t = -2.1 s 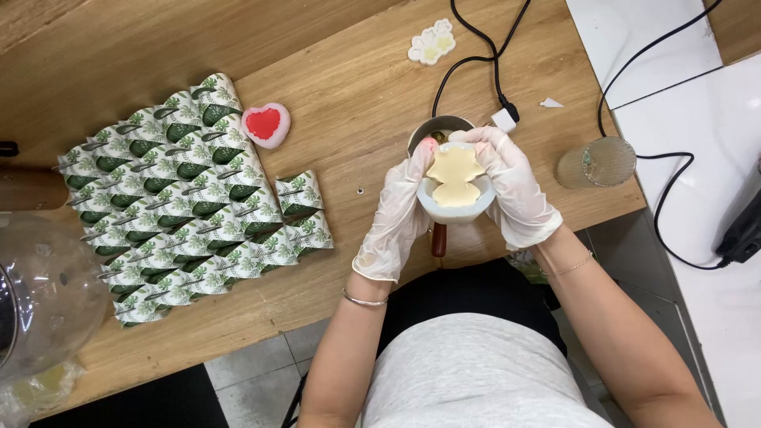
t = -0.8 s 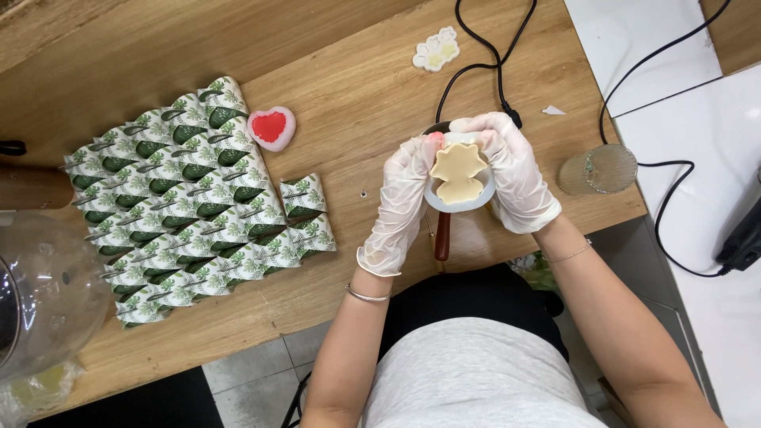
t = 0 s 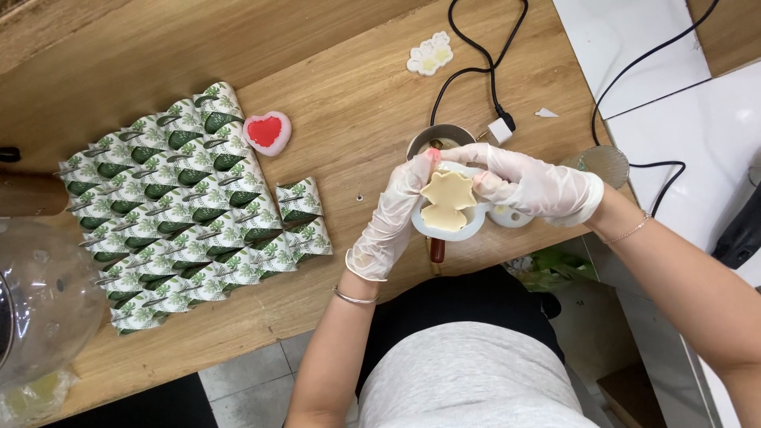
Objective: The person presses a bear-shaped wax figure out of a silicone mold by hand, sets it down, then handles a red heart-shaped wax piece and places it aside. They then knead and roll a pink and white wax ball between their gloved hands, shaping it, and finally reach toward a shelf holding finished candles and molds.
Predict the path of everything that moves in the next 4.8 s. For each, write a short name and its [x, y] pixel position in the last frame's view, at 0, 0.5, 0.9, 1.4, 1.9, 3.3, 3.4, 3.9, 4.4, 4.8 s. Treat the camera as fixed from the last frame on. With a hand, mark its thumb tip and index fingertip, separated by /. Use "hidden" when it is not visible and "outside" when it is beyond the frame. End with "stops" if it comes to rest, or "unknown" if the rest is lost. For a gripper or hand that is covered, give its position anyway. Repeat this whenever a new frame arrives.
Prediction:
white silicone bear mold: [449, 204] [451, 197] [462, 205] [463, 211] [467, 193] [463, 171] [462, 170] [456, 171] [461, 153] [483, 111]
cream wax bear figure: [447, 200] [451, 193] [461, 200] [462, 206] [466, 183] [462, 166] [462, 164] [455, 164] [455, 149] [471, 129]
left hand: [426, 153]/[452, 168] [434, 155]/[454, 162] [445, 164]/[459, 172] [449, 164]/[458, 178] [449, 149]/[465, 163] [465, 136]/[448, 134] [460, 136]/[446, 135] [437, 144]/[437, 133] [441, 129]/[445, 124] [455, 106]/[456, 101]
right hand: [472, 184]/[440, 160] [469, 182]/[442, 160] [477, 184]/[450, 164] [483, 186]/[462, 176] [485, 162]/[465, 155] [482, 150]/[469, 135] [482, 156]/[469, 133] [475, 151]/[459, 132] [482, 146]/[488, 111] [496, 109]/[516, 91]

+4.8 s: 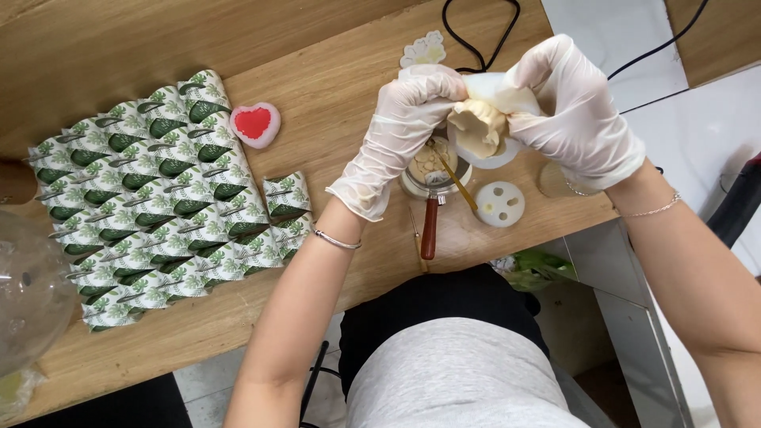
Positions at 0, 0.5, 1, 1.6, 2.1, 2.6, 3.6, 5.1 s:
white silicone bear mold: [490, 109] [485, 93] [457, 108] [468, 106] [513, 97] [526, 102] [505, 102] [472, 76]
cream wax bear figure: [477, 126] [463, 115] [438, 138] [455, 121] [498, 106] [513, 105] [466, 118] [454, 103]
left hand: [461, 103]/[463, 97] [444, 94]/[449, 78] [419, 120]/[436, 101] [421, 120]/[436, 104] [476, 115]/[471, 83] [468, 123]/[470, 91] [453, 124]/[459, 105] [476, 127]/[471, 83]
right hand: [503, 108]/[525, 91] [482, 108]/[497, 72] [446, 142]/[457, 100] [468, 101]/[473, 61] [514, 77]/[548, 55] [558, 77]/[599, 58] [502, 99]/[538, 78] [485, 97]/[511, 76]

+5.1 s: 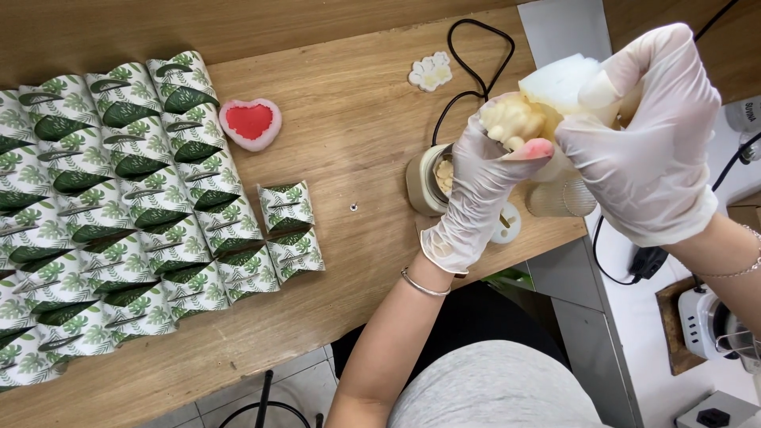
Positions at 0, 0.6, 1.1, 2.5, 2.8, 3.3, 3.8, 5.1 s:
white silicone bear mold: [571, 97] [569, 104] [566, 101] [569, 107] [562, 115] [569, 132] [489, 260] hidden
cream wax bear figure: [514, 121] [510, 127] [506, 124] [499, 133] [496, 131] [499, 150] [476, 175] [525, 208]
left hand: [549, 148]/[525, 104] [546, 147]/[523, 109] [541, 142]/[518, 107] [544, 147]/[516, 107] [534, 145]/[515, 110] [519, 155]/[525, 133] [429, 112]/[534, 137] [480, 181]/[512, 190]
right hand: [576, 120]/[628, 104] [565, 120]/[621, 89] [561, 113]/[608, 78] [561, 124]/[614, 91] [565, 137]/[608, 110] [567, 137]/[618, 102] [509, 255]/[515, 246] [577, 181]/[537, 158]

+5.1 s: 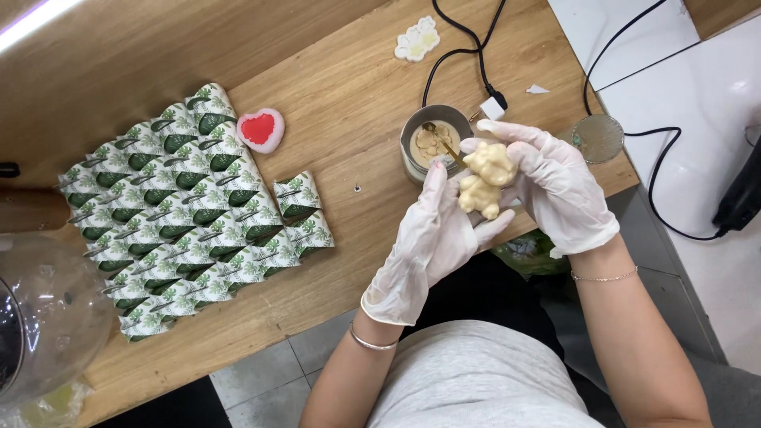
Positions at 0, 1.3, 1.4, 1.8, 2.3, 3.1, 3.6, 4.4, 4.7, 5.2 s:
cream wax bear figure: [485, 180] [493, 182] [495, 187] [502, 193] [497, 193] [462, 204] [446, 222] [447, 237] [464, 219] [514, 192]
left hand: [434, 161]/[492, 161] [450, 192]/[474, 181] [453, 195]/[482, 182] [455, 200]/[492, 189] [455, 192]/[488, 181] [445, 226]/[463, 211] [440, 244]/[450, 228] [448, 253]/[447, 240] [456, 241]/[461, 231] [482, 240]/[483, 223]
right hand: [515, 146]/[485, 128] [466, 191]/[488, 140] [472, 192]/[486, 143] [477, 202]/[497, 138] [487, 210]/[486, 148] [505, 162]/[452, 168] [476, 179]/[427, 187] [481, 194]/[428, 205] [499, 175]/[445, 180] [477, 220]/[509, 145]

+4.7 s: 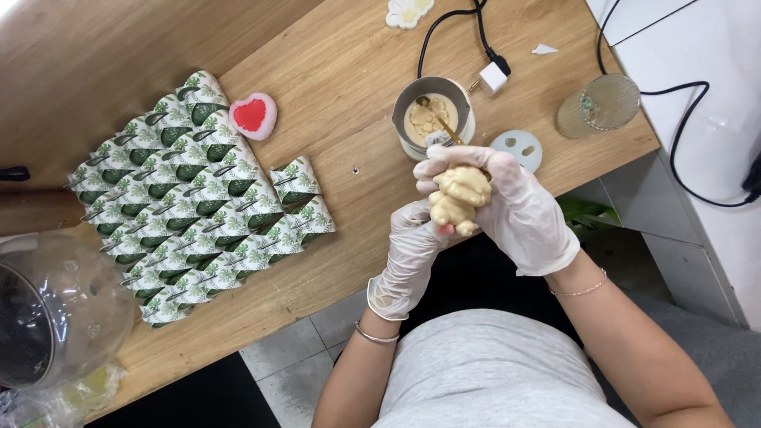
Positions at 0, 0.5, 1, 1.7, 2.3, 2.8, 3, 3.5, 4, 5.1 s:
cream wax bear figure: [459, 200] [513, 168] [510, 115] [444, 108] [421, 124] [431, 132] [433, 132] [431, 127] [436, 117] [442, 125]
metal melting pot with wooden handle: [432, 115] [432, 115] [432, 115] [432, 115] [432, 115] [432, 115] [432, 115] [437, 124] [446, 114] [447, 110]
thin gold stirring spoon: [446, 126] [446, 126] [446, 126] [446, 126] [446, 126] [446, 126] [446, 126] [446, 126] [446, 126] [471, 98]
left hand: [455, 222]/[461, 210] [483, 218]/[484, 199] [461, 218]/[461, 205] [447, 242]/[443, 225] [456, 260]/[449, 245] [446, 267]/[441, 251] [431, 271]/[428, 254] [454, 186]/[460, 192] [470, 167]/[478, 190] [464, 168]/[471, 189]
right hand: [493, 151]/[436, 160] [474, 200]/[507, 115] [484, 151]/[491, 92] [441, 131]/[436, 94] [448, 113]/[445, 96] [462, 130]/[468, 132] [465, 133]/[472, 136] [468, 130]/[472, 124] [470, 130]/[470, 121] [479, 117]/[472, 95]

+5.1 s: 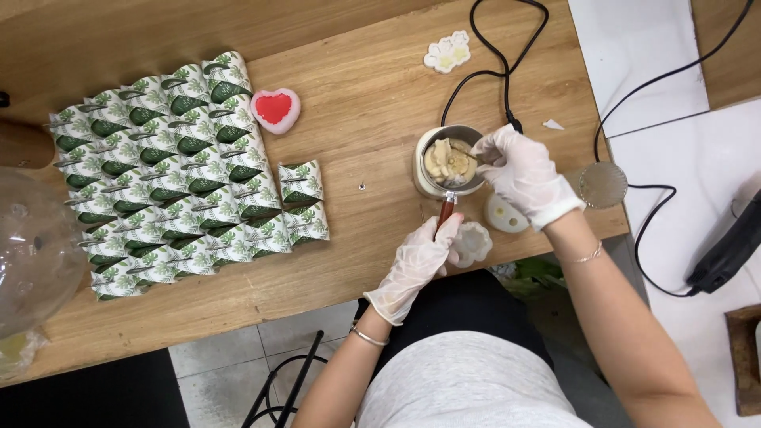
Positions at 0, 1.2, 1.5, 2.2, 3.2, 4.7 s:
heart mold with red wax: [275, 109] [275, 109] [275, 109] [299, 128] [374, 266] [700, 265]
metal melting pot with wooden handle: [455, 159] [462, 174] stops
thin gold stirring spoon: [482, 157] [497, 186] stops
left hand: [458, 216]/[457, 234] [334, 374]/[336, 368] [277, 384]/[275, 375] [276, 315]/[264, 294] [354, 233]/[373, 244] [686, 240]/[715, 217]
right hand: [480, 172]/[479, 151] [344, 184]/[345, 170] [307, 101]/[328, 93] [300, 126]/[312, 116] [410, 249]/[400, 252] [753, 247]/[690, 244]

